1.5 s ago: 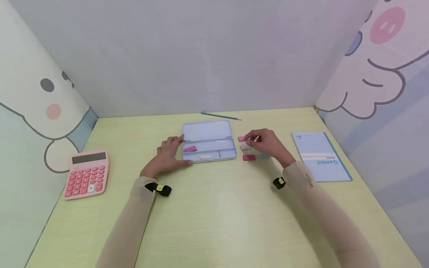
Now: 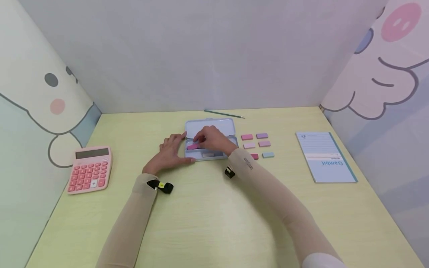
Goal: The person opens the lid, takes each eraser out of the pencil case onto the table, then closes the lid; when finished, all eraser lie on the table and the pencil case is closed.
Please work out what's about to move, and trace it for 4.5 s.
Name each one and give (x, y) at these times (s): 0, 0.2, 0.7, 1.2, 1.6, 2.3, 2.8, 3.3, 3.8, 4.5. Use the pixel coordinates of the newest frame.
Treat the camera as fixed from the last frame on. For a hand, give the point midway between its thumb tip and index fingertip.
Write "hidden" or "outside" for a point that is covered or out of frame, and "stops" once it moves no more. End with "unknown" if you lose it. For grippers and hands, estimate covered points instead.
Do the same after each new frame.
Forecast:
magenta eraser: (193, 147) (193, 147) (194, 146) (199, 142) (213, 141) (237, 148) (250, 157) (254, 165) stops
right hand: (195, 145) (194, 145) (195, 146) (203, 141) (218, 141) (243, 150) (257, 159) (262, 166) (261, 168) (243, 158)

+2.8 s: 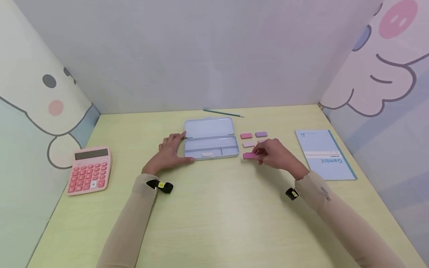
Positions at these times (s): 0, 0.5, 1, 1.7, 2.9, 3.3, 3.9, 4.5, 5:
magenta eraser: (249, 156) (253, 164) stops
white eraser: (207, 154) (207, 154) (207, 154) (207, 154) (207, 154) (207, 154) (208, 153) (209, 152) (213, 147)
right hand: (256, 158) (261, 165) (261, 167) (242, 157) (210, 154) (210, 154) (208, 154) (208, 153) (214, 147)

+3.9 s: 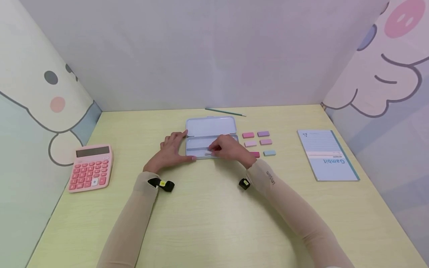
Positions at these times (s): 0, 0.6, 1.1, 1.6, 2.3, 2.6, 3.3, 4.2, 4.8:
white eraser: (210, 152) (210, 151) (215, 146) (235, 146) (261, 155) (267, 159) (271, 163) (272, 163) hidden
right hand: (210, 153) (210, 152) (216, 146) (237, 146) (264, 156) (270, 160) (275, 164) (261, 139) (235, 116)

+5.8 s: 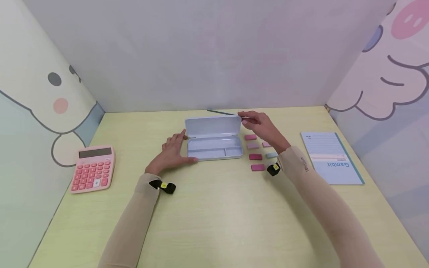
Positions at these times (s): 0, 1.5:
right hand: (242, 118) (236, 151)

